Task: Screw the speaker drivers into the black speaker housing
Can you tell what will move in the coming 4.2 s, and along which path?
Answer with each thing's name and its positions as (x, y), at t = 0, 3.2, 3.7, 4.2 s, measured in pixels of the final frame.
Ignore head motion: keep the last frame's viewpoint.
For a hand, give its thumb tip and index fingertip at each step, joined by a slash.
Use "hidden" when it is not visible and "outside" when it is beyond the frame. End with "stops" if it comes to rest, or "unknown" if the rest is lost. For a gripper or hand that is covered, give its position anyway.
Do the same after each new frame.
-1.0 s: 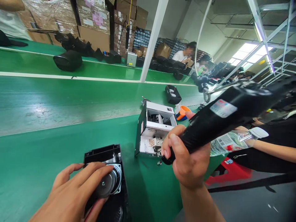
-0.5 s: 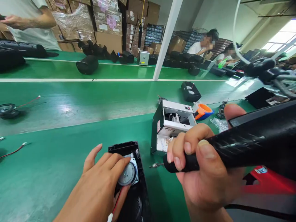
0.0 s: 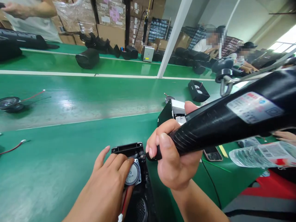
black electric screwdriver: (222, 121) hidden (286, 134) outside
right hand: (159, 134)/(184, 105) (229, 145)/outside (216, 141)/(242, 123) (191, 199)/(182, 214)

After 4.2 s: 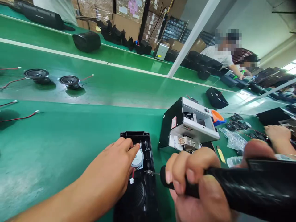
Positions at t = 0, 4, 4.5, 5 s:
black electric screwdriver: (245, 188) hidden outside (278, 146)
right hand: (209, 170)/(195, 185) (291, 152)/outside (250, 141)/outside (222, 150)/(241, 127)

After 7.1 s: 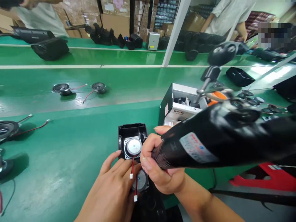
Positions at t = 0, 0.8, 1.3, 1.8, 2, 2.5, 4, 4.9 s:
black electric screwdriver: (208, 141) outside (273, 171) (212, 178) (209, 176) (204, 171) (288, 166) hidden
black speaker housing: (136, 168) (136, 168) (136, 168) (136, 168) (136, 168) (136, 168) (142, 151) (132, 168)
round silver speaker driver with red wire: (133, 147) (133, 147) (133, 147) (133, 147) (133, 147) (133, 147) hidden (138, 187)
round silver speaker driver with red wire: (139, 179) (138, 159) (140, 160) (141, 161) (140, 161) (141, 161) (139, 161) (132, 154)
left hand: (130, 184)/(145, 172) (130, 163)/(140, 155) (132, 170)/(139, 158) (134, 170)/(139, 161) (132, 169)/(137, 164) (135, 171)/(138, 162) (138, 145)/(156, 138) (117, 158)/(113, 130)
right hand: (142, 159)/(156, 129) (226, 111)/(284, 86) (249, 154)/outside (181, 173)/(179, 183) (178, 168)/(174, 178) (174, 164)/(173, 168) (204, 154)/(218, 126) (252, 131)/outside

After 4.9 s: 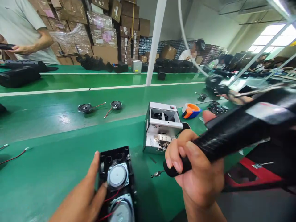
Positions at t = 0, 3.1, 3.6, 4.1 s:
black electric screwdriver: (236, 133) (242, 120) (236, 120) (218, 127)
right hand: (187, 140)/(204, 118) (190, 124)/(215, 105) (182, 126)/(201, 108) (181, 133)/(195, 115)

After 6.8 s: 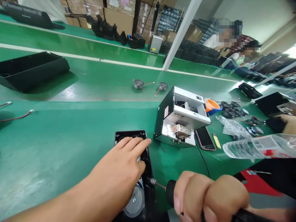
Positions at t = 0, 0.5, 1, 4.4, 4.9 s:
black electric screwdriver: hidden hidden outside (197, 176) (249, 165)
black speaker housing: (135, 180) (129, 179) (138, 174) (130, 177) (132, 179)
round silver speaker driver with red wire: (134, 200) (132, 199) (141, 194) (129, 198) (131, 198)
round silver speaker driver with red wire: hidden hidden (141, 162) (129, 157) (130, 158)
left hand: (133, 171)/(135, 175) (132, 165)/(136, 163) (144, 149)/(143, 159) (117, 149)/(131, 138) (118, 150)/(125, 130)

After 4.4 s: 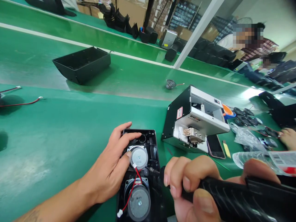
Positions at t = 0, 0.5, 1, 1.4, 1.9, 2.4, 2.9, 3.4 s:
black electric screwdriver: (240, 199) outside hidden hidden hidden (255, 194) hidden hidden
black speaker housing: (140, 179) (141, 181) (134, 170) (132, 163) (135, 171) (136, 173) (135, 173) (129, 164)
round silver speaker driver with red wire: (139, 201) (141, 202) (138, 192) (135, 182) (135, 188) (135, 190) (135, 189) (132, 188)
round silver speaker driver with red wire: (138, 157) (140, 158) (136, 156) (133, 151) stops
left hand: (127, 147)/(141, 137) (127, 148)/(136, 128) (124, 149)/(123, 126) (120, 141)/(119, 122) (121, 142)/(120, 122) (121, 142)/(120, 121) (122, 142)/(121, 121) (124, 140)/(119, 119)

